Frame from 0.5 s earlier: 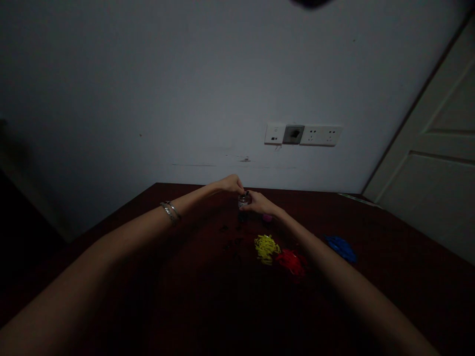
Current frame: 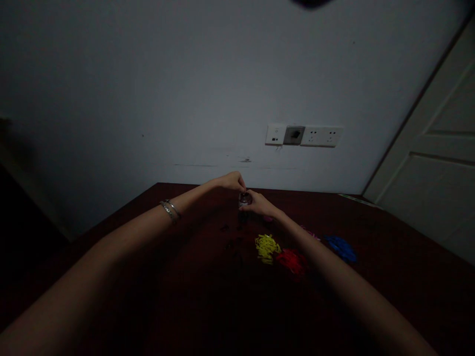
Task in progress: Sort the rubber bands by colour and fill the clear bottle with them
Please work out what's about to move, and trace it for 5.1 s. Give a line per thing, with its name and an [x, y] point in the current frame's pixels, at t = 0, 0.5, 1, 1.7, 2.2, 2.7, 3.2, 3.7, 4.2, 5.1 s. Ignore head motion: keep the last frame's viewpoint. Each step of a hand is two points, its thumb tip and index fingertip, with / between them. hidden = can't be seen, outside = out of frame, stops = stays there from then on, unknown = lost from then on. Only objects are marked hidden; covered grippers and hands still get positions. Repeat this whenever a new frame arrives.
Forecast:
bunch of black rubber bands: [234, 237] [234, 237] [234, 237] [238, 233] [238, 234] [233, 243] [230, 244] [230, 240] [245, 185] hidden
left hand: [243, 192]/[245, 194] [237, 188]/[238, 191] [226, 230]/[229, 227] [240, 233]/[240, 227] [235, 231]/[237, 234] [232, 249]/[234, 245] [228, 249]/[233, 248] [227, 242]/[230, 244] [242, 187]/[242, 187] unknown
right hand: [241, 210]/[242, 197] [248, 210]/[248, 193] [268, 227]/[263, 229] [254, 220]/[250, 219] [251, 218]/[249, 218] [248, 240]/[244, 245] [239, 261]/[232, 246] [239, 255]/[235, 256] [247, 211]/[252, 192] [241, 212]/[243, 203]

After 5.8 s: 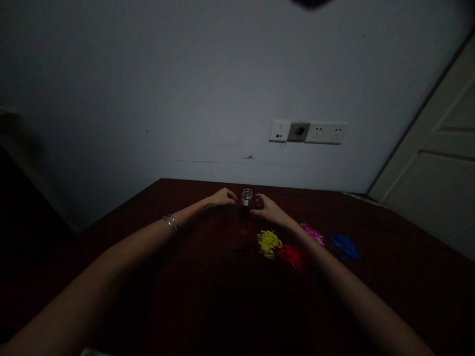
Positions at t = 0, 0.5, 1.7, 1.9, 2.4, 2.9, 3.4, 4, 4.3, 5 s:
small clear bottle: [246, 202] [246, 202] [246, 202] [247, 202] [247, 203] [249, 202] [254, 201] [261, 205] stops
bunch of black rubber bands: [242, 250] [241, 250] [259, 197] [254, 183] [247, 189] hidden hidden hidden hidden hidden
bunch of yellow rubber bands: hidden hidden hidden hidden hidden hidden hidden [268, 235] [267, 231] [259, 192]
left hand: [236, 203]/[238, 202] [236, 214]/[239, 214] [247, 187]/[249, 184] [247, 195]/[248, 181] [250, 204]/[252, 199] [250, 200]/[255, 194] [254, 201]/[260, 195] [261, 206]/[267, 201] [260, 207]/[266, 202] [259, 207]/[263, 204]
right hand: [251, 211]/[251, 198] [245, 258]/[239, 248] [258, 196]/[256, 194] [254, 183]/[254, 181] [249, 190]/[246, 188] [256, 189]/[251, 188] [276, 244]/[269, 233] [270, 239]/[269, 242] [270, 232]/[268, 234] [264, 193]/[260, 194]

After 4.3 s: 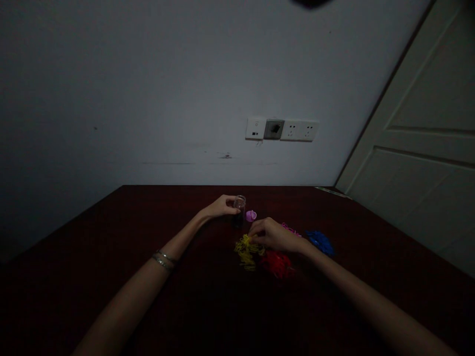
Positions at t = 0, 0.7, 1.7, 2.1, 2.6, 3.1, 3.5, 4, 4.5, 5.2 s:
bunch of yellow rubber bands: [247, 239] [237, 197] [239, 209] [238, 217] stops
bunch of yellow rubber bands: [248, 254] [248, 254] [248, 254] [248, 254] [248, 254] [248, 254] [248, 254] [248, 254] [247, 255] [237, 249]
right hand: [250, 241]/[248, 243] [242, 197]/[238, 198] [237, 197]/[240, 203] [238, 184]/[241, 194] [252, 208]/[246, 206] [245, 220]/[242, 218] [247, 213]/[247, 214] [262, 244]/[257, 244] [255, 252]/[250, 253] [250, 228]/[246, 228]

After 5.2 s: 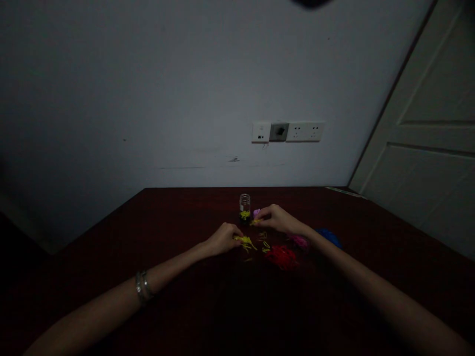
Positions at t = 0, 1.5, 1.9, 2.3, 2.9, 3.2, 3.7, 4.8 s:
bunch of yellow rubber bands: [244, 241] [237, 221] [238, 201] [245, 196] [246, 200] [246, 201] [245, 209] [246, 212]
left hand: [241, 241]/[245, 239] [233, 223]/[237, 220] [235, 202]/[238, 200] [241, 196]/[245, 196] [242, 197]/[247, 201] [243, 196]/[250, 197] [245, 194]/[249, 197] [227, 252]/[234, 253]
right hand: [256, 224]/[253, 224] [245, 197]/[244, 195] [246, 197]/[244, 191] [244, 212]/[242, 198] [243, 212]/[242, 202] [243, 211]/[241, 201] [243, 212]/[242, 201] [249, 255]/[246, 254]

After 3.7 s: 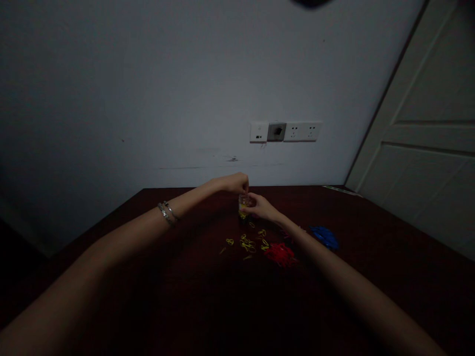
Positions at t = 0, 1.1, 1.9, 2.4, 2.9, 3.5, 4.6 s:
bunch of yellow rubber bands: [248, 245] [243, 246] [245, 226] [247, 187] [242, 192] hidden hidden
left hand: [244, 192]/[247, 195] [226, 250]/[233, 251] [242, 190]/[243, 191] [242, 191]/[246, 186] [241, 205]/[249, 191] [231, 207]/[240, 198] [218, 252]/[219, 250]
right hand: [242, 211]/[241, 200] [248, 253]/[245, 252] [250, 228]/[246, 229] [247, 189]/[245, 189] [244, 194]/[243, 193] [255, 192]/[253, 196] [257, 222]/[255, 226]

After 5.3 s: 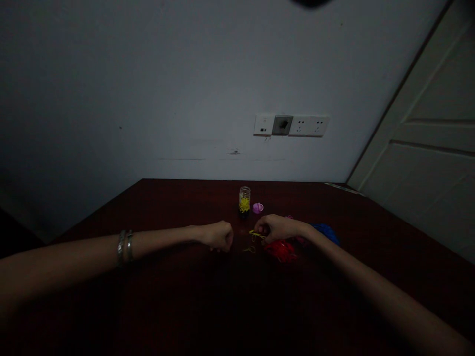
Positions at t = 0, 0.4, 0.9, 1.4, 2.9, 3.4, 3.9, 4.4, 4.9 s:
bunch of yellow rubber bands: [257, 235] [255, 234] [255, 234] [252, 230] [243, 189] [245, 191] hidden hidden hidden
few yellow rubber bands: [249, 249] [249, 249] [249, 249] [249, 249] [249, 249] [249, 249] [248, 242] [249, 240] [247, 188]
left hand: [227, 249]/[228, 251] [254, 260]/[253, 233] [251, 239]/[252, 236] [246, 230]/[247, 231] [237, 191]/[235, 194] [240, 238]/[240, 229] [249, 250]/[257, 244] [244, 242]/[246, 246] [243, 192]/[245, 191]
right hand: [266, 243]/[258, 236] [265, 234]/[256, 235] [262, 238]/[255, 230] [263, 231]/[256, 235] [243, 184]/[244, 187] [245, 187]/[245, 187] [260, 215]/[256, 215] [270, 271]/[263, 278] [265, 198]/[261, 199]

